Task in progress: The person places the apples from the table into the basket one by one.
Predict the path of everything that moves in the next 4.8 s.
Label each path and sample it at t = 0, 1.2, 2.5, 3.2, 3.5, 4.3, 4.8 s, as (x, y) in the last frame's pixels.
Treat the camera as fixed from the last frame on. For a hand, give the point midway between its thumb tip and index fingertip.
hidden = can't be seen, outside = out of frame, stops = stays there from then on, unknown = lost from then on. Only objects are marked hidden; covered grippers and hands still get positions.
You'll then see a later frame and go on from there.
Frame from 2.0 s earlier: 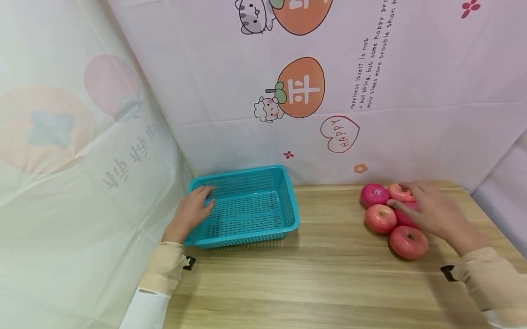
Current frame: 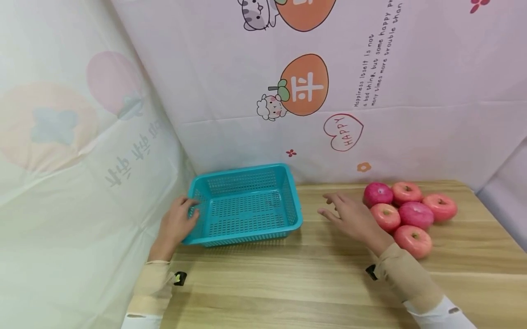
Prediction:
teal plastic basket: (245, 206) (245, 206) (243, 205) (248, 204) (250, 204) (259, 204) (268, 205)
left hand: (203, 207) (191, 209) (192, 212) (196, 211) (200, 211) (210, 207) (217, 206)
right hand: (326, 202) (300, 200) (299, 199) (305, 200) (308, 201) (320, 203) (328, 205)

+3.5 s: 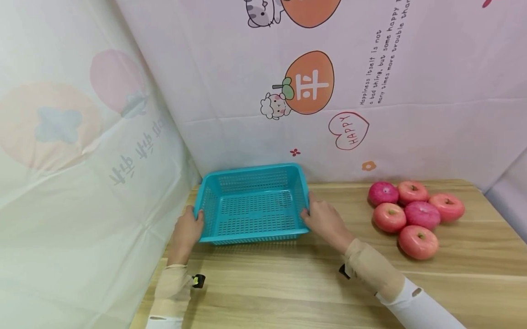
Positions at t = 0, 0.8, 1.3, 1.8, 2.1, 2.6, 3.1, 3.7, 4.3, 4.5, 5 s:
teal plastic basket: (254, 204) (263, 204) (272, 204) (280, 204) (284, 205) (292, 205) (296, 205) (302, 204) (303, 204) stops
left hand: (203, 211) (214, 207) (220, 206) (228, 204) (233, 204) (239, 203) (243, 204) (248, 202) (249, 198) stops
right hand: (313, 200) (324, 202) (332, 204) (342, 205) (347, 206) (354, 208) (359, 208) (364, 208) (380, 203) (388, 199) (399, 202)

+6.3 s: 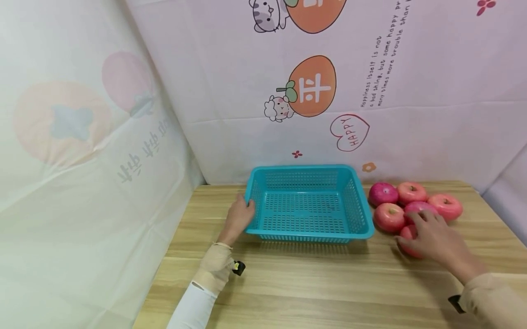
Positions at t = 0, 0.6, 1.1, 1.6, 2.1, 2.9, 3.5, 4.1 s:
red apple: (417, 241) (417, 240) (417, 239) (416, 239) (416, 239) (416, 238) (417, 232) (412, 219)
right hand: (408, 227) (409, 235) (409, 239) (409, 242) (409, 240) (410, 240) (411, 234) (405, 221)

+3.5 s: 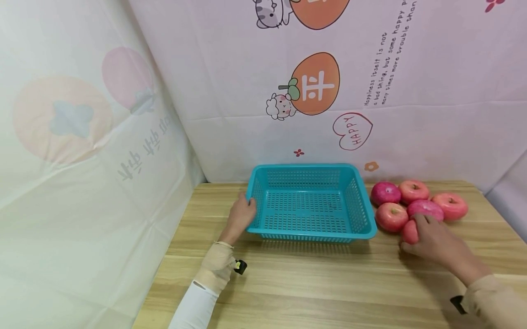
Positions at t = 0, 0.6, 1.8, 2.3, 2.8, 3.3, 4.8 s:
red apple: (420, 233) (416, 219) (392, 201) (376, 195) (365, 193) (355, 193) (324, 199)
right hand: (413, 235) (408, 221) (382, 198) (368, 194) (356, 192) (346, 192) (316, 199)

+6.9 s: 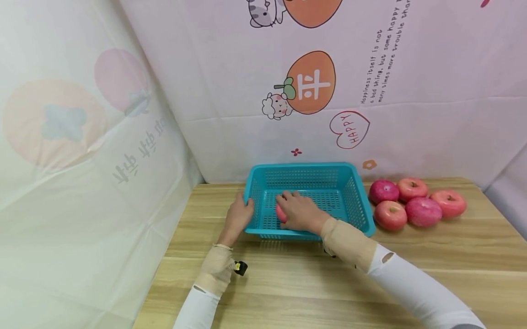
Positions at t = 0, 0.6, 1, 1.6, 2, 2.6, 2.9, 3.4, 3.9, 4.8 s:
red apple: (289, 211) (280, 213) (278, 214) (275, 216) stops
right hand: (283, 214) (275, 216) (273, 218) (272, 215) (270, 216) (270, 215) (270, 215) (270, 216) (268, 217) (274, 216)

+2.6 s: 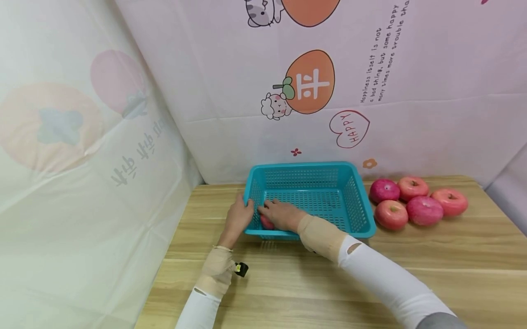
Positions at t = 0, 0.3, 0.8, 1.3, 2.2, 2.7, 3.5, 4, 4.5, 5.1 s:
right hand: (270, 216) (270, 216) (270, 216) (269, 217) (274, 217) (276, 218) (281, 214) (288, 211) (292, 210) (300, 210)

